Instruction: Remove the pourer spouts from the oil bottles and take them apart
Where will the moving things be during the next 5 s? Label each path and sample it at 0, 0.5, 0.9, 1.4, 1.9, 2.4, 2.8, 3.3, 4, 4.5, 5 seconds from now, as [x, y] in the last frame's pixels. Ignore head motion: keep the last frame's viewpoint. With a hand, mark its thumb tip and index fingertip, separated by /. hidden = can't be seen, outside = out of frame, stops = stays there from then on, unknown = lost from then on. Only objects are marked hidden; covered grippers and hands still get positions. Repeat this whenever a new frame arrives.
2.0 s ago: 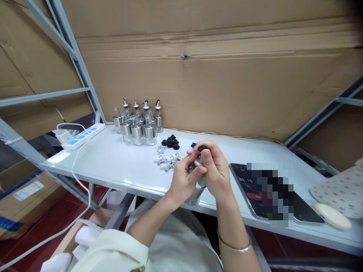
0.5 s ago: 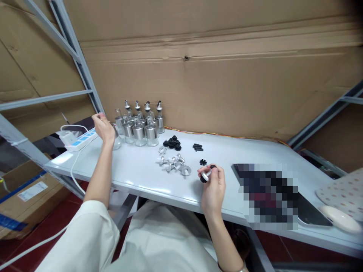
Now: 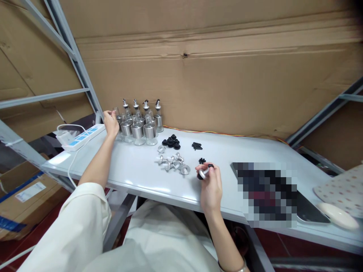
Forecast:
steel pourer spout: [204, 172] [200, 173] [194, 178] [184, 177] [188, 176] [187, 180] [188, 180] [188, 179] [188, 179] [186, 175] [186, 175]
black pourer stopper: [200, 175] [196, 176] [192, 182] hidden hidden hidden hidden hidden hidden hidden hidden
black pourer lever: [210, 165] [206, 166] [198, 168] [188, 169] [193, 169] [195, 168] [197, 167] [199, 166] [201, 151] stops
left hand: [113, 111]/[112, 112] [123, 109]/[115, 101] [197, 189]/[187, 168] [180, 178]/[184, 174] [197, 185]/[188, 178] [190, 189]/[192, 180] [191, 188]/[192, 183] [198, 189]/[192, 181] [197, 189]/[191, 181] [189, 174]/[187, 176] [188, 174]/[191, 178]
right hand: [211, 166]/[206, 166] [204, 167]/[200, 167] [197, 169]/[191, 171] [186, 177]/[185, 162] [188, 173]/[187, 164] [186, 176]/[182, 172] [192, 171]/[187, 175] [205, 165]/[201, 166] [206, 153]/[199, 152] [192, 164]/[186, 166] [190, 168]/[187, 173]

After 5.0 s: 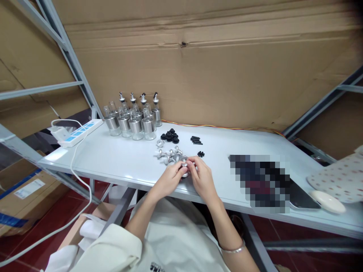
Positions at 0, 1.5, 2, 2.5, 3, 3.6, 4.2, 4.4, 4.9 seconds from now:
left hand: [187, 167]/[189, 171] [189, 169]/[188, 173] [189, 169]/[188, 172] [189, 169]/[189, 172] [189, 170]/[189, 173] [189, 169]/[189, 169] [188, 174]/[180, 167] [188, 173]/[183, 166] [185, 165]/[186, 171]
right hand: [188, 161]/[186, 166] [211, 161]/[206, 160] [211, 162]/[205, 161] [208, 159]/[202, 158] [211, 161]/[204, 158] [209, 160]/[202, 160] [195, 162]/[193, 172] [196, 162]/[198, 174] [191, 165]/[195, 178]

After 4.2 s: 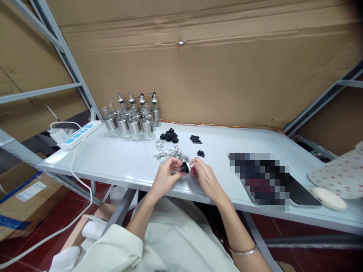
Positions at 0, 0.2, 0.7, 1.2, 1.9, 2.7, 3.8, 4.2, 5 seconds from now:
steel pourer spout: [189, 167] [190, 166] [187, 168] [183, 172] [196, 170] [200, 160] [190, 165] [188, 166] hidden
black pourer stopper: [184, 168] [186, 166] [182, 168] [179, 171] [190, 169] [165, 124] hidden hidden hidden
pile of steel pourer spouts: [170, 153] [170, 153] [170, 153] [170, 153] [170, 153] [170, 153] [170, 153] [176, 157] [175, 156]
left hand: [187, 174]/[179, 167] [188, 173]/[182, 166] [185, 164]/[185, 171] [180, 159]/[175, 172] [190, 170]/[189, 169] [164, 126]/[165, 125] [172, 141]/[168, 145] [175, 163]/[181, 147] [173, 174]/[180, 147]
right hand: [195, 162]/[192, 172] [195, 161]/[197, 174] [190, 165]/[194, 178] [184, 174]/[183, 175] [198, 161]/[204, 179] [201, 163]/[196, 160] [196, 165]/[193, 164] [187, 168]/[187, 161] [176, 166]/[180, 150]

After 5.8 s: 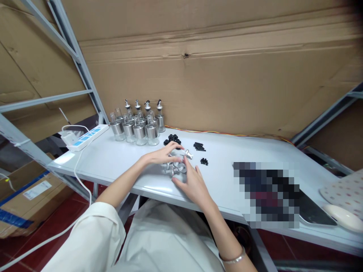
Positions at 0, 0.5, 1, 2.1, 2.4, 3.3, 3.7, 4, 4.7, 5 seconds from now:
pile of steel pourer spouts: [177, 165] [176, 165] [174, 165] [170, 165] stops
open glass bottle with steel sleeve: [153, 132] [153, 132] [153, 132] [153, 132] [152, 132] [153, 131] [154, 126] [154, 125] [158, 116] [158, 116]
glass oil bottle with pourer: [161, 120] [161, 120] [161, 120] [161, 120] [161, 120] [165, 124] [167, 108] [161, 112] [150, 133] [150, 133]
left hand: [181, 161]/[185, 149] [196, 146]/[192, 155] [177, 140]/[179, 150] [163, 148]/[164, 134] [150, 135]/[150, 127] [147, 138]/[156, 129] [152, 131]/[157, 130] [150, 130]/[155, 127] [147, 107]/[144, 97] [149, 108]/[149, 105]
right hand: [175, 178]/[183, 155] [179, 170]/[193, 152] [172, 175]/[185, 155] [173, 164]/[185, 144] [168, 120]/[171, 108] [163, 119]/[160, 112] [167, 103]/[162, 98] [165, 99]/[162, 91] [149, 125]/[147, 121] [150, 131]/[144, 122]

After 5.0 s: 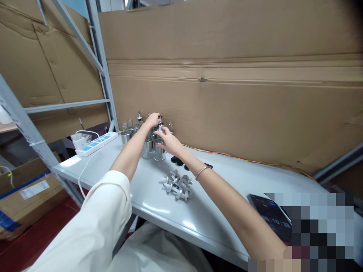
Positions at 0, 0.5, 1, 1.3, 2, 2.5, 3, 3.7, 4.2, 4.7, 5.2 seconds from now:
glass oil bottle with pourer: [159, 125] [150, 108] [142, 144] [147, 143] stops
glass oil bottle with pourer: [150, 126] [150, 126] [150, 126] [150, 126] [150, 126] [150, 124] [149, 113] [128, 134] [137, 140] stops
left hand: [161, 121]/[161, 119] [136, 82]/[138, 84] [143, 121]/[143, 124] [150, 123]/[149, 124] [143, 109]/[149, 106] [151, 121]/[152, 118] [149, 103]/[146, 92] [133, 112]/[124, 101] [141, 126]/[138, 118] [133, 114]/[134, 108] [140, 119]/[140, 114]

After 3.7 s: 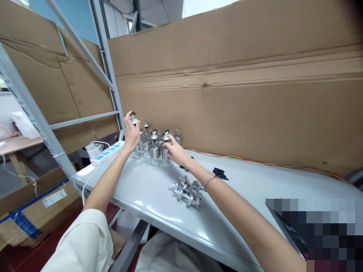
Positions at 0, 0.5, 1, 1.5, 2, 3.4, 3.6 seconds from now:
glass oil bottle with pourer: [136, 142] [145, 147] stops
glass oil bottle with pourer: [146, 131] [146, 131] [146, 131] [145, 128] [144, 128] [132, 151] [132, 151]
left hand: [140, 121]/[132, 112] [148, 134]/[145, 127] [140, 123]/[141, 117] [147, 127]/[146, 122] [147, 127]/[147, 125] [116, 132]/[127, 135] [129, 131]/[137, 136]

